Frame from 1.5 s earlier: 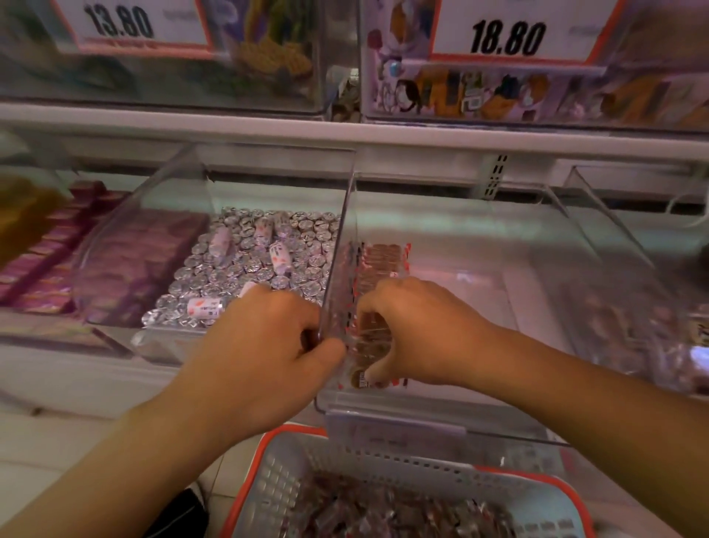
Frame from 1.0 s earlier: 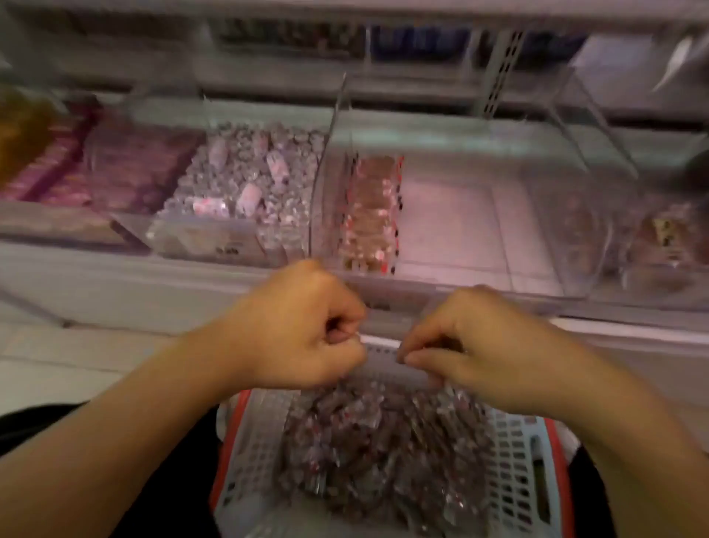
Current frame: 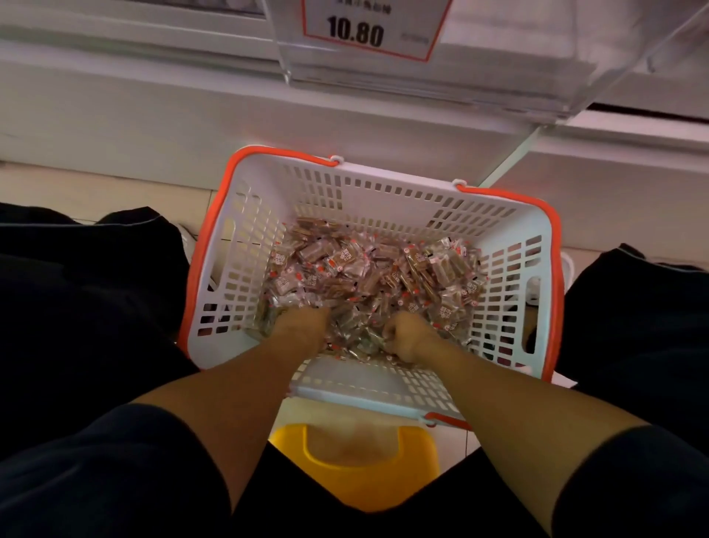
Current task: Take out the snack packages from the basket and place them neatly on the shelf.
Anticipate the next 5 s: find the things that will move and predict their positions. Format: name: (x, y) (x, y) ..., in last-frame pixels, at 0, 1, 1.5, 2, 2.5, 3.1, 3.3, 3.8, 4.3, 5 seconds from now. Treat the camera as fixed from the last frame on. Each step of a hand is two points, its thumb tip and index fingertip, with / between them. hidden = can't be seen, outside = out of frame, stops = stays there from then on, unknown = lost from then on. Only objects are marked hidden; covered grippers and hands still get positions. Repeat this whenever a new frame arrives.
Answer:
bunch of clear-wrapped brown snack packets: hidden (386, 279) (370, 264) (379, 252) (381, 276) (359, 257) (372, 249) (368, 219) (414, 28) outside
left hand: (317, 332)/(323, 316) (350, 298)/(337, 302) (360, 250)/(365, 240) (367, 250)/(374, 243) (388, 242)/(405, 280) (369, 257)/(381, 251) (367, 247)/(397, 242) (402, 273)/(399, 245) (460, 112)/(438, 47) outside
right hand: (393, 345)/(393, 347) (402, 272)/(401, 273) (389, 262)/(382, 261) (395, 251)/(393, 250) (392, 260)/(389, 253) (415, 218)/(414, 201) (395, 237)/(381, 211) (385, 245)/(363, 188) (385, 103)/outside outside

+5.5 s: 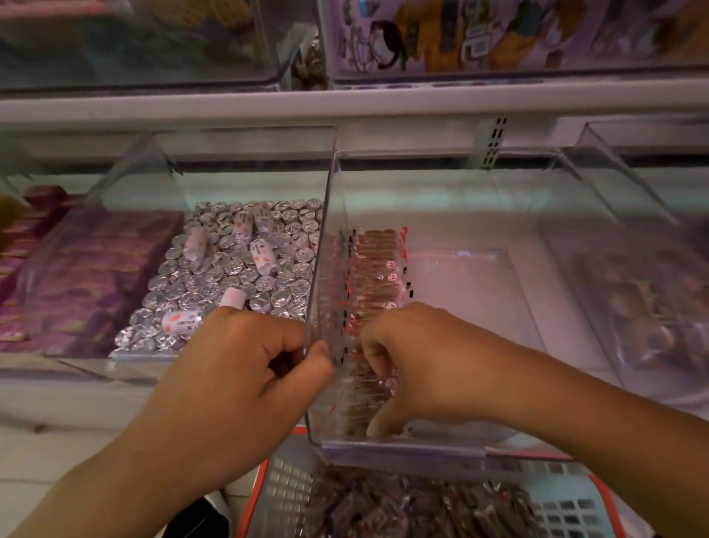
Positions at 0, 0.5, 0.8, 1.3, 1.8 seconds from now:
bunch of clear-wrapped brown snack packets: (370, 394) (401, 454) stops
left hand: (330, 347)/(281, 389) outside outside outside outside
right hand: (367, 439)/(385, 378) outside outside outside outside

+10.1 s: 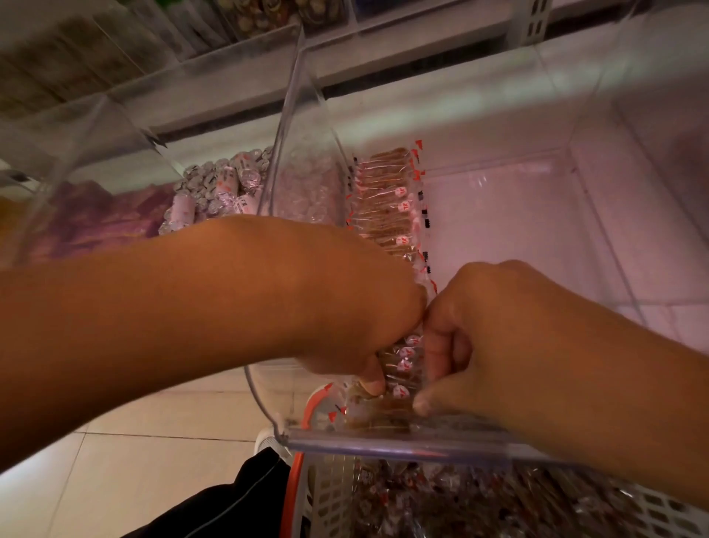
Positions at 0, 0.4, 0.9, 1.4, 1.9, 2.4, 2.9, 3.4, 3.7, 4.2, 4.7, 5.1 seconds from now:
bunch of clear-wrapped brown snack packets: (388, 394) (388, 377) (388, 363) (388, 363) (388, 363) (388, 363) (388, 363) (388, 363) (388, 363) (388, 363) (388, 363) hidden
bunch of clear-wrapped brown snack packets: hidden hidden hidden hidden hidden hidden hidden hidden (520, 480) (470, 514) (502, 534) outside

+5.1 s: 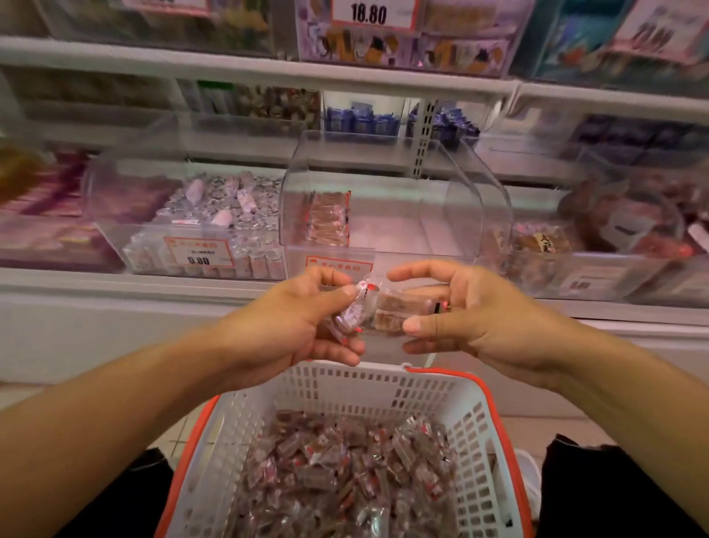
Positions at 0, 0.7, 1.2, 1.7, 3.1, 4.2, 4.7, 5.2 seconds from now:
bunch of clear-wrapped brown snack packets: (377, 311) (379, 288) (367, 289) (384, 205) (366, 208) stops
bunch of clear-wrapped brown snack packets: hidden hidden hidden hidden hidden (359, 510) (338, 472) (340, 440)
left hand: (359, 287)/(360, 293) (360, 271)/(376, 273) (350, 261)/(364, 264) (345, 174)/(344, 177) (314, 249)/(296, 252) outside (315, 452)/(299, 470) (310, 413)/(325, 424)
right hand: (405, 334)/(388, 291) (390, 301)/(392, 255) (366, 299)/(382, 241) (381, 225)/(386, 205) (367, 167)/(370, 159) (353, 531)/(359, 503) (368, 482)/(370, 466) (352, 443)/(354, 431)

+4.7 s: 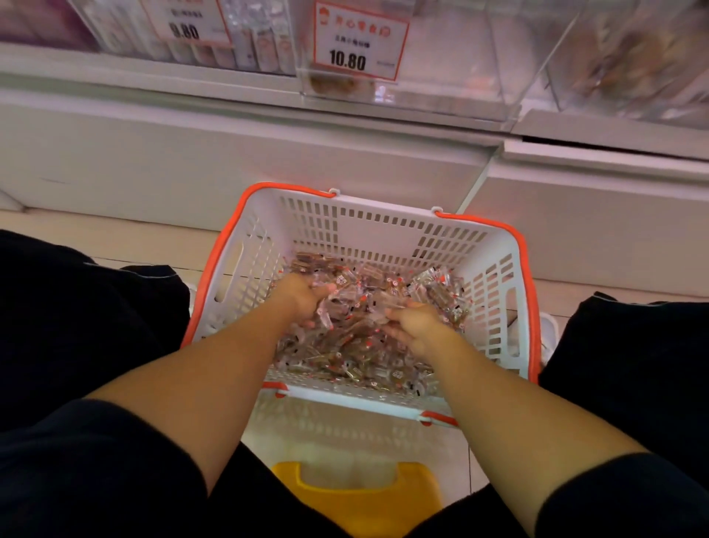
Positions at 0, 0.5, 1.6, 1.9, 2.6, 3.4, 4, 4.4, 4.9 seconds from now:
bunch of clear-wrapped brown snack packets: (354, 305) (358, 274) (339, 315) (331, 308) (319, 330) (387, 137) (401, 10) outside (416, 3)
left hand: (333, 285)/(317, 300) (329, 248)/(344, 259) (347, 297)/(356, 307) (337, 298)/(344, 301) (341, 308)/(327, 327) (408, 193)/(423, 174) (385, 102)/(396, 32) outside outside
right hand: (383, 315)/(386, 305) (371, 276)/(373, 266) (339, 312)/(336, 287) (361, 345)/(387, 345) (354, 372)/(367, 363) (414, 156)/(420, 132) (387, 70)/outside outside (427, 12)/outside

